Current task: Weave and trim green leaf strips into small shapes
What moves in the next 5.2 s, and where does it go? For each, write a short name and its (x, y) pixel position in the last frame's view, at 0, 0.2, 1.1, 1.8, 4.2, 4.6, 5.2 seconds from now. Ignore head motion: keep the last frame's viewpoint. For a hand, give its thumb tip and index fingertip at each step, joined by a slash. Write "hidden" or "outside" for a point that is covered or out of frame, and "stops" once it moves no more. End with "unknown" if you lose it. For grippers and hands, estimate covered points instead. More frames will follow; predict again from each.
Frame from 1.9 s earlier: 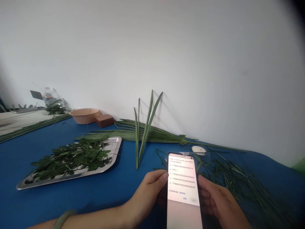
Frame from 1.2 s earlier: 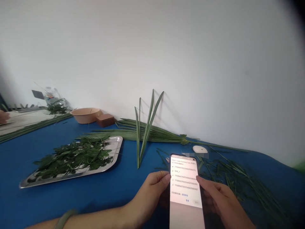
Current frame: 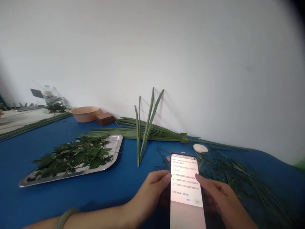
smartphone with pinkish screen: (186, 193) (186, 193) (184, 191) (184, 191) outside stops
left hand: (173, 174)/(182, 180) (173, 173)/(182, 180) (169, 170)/(178, 181) (169, 170)/(176, 182) unknown
right hand: (193, 174)/(186, 180) (195, 174)/(186, 181) (195, 193)/(181, 174) (199, 189)/(184, 170) outside unknown

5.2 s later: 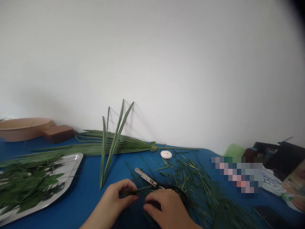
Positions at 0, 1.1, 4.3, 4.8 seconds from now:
black smartphone: (272, 218) hidden (156, 190) (155, 193)
small woven green leaf strip piece: (138, 191) (148, 196) hidden hidden
left hand: (138, 196)/(137, 194) (141, 196)/(140, 196) (131, 186)/(138, 195) (129, 181)/(137, 194)
right hand: (147, 207)/(146, 206) (148, 209)/(149, 219) unknown

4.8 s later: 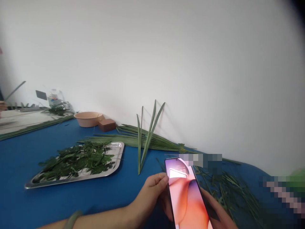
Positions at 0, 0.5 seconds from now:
left hand: (169, 175)/(176, 189) (171, 179)/(174, 196)

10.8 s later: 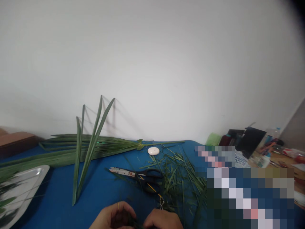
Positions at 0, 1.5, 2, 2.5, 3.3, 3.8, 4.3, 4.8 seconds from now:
black smartphone: (238, 198) hidden (243, 198) (248, 209) hidden hidden hidden hidden
small woven green leaf strip piece: hidden (142, 225) outside outside outside outside outside outside

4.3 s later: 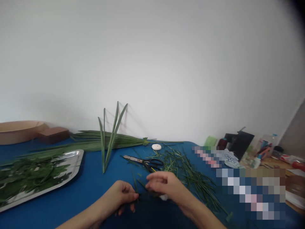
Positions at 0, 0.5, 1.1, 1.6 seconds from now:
small woven green leaf strip piece: (143, 197) (141, 209) (141, 206) (141, 205)
left hand: (141, 193)/(135, 202) (141, 207)/(137, 209) (140, 207)/(139, 206) (138, 213)/(137, 206)
right hand: (152, 182)/(148, 181) (142, 214)/(143, 218) (144, 208)/(143, 214) (142, 206)/(144, 210)

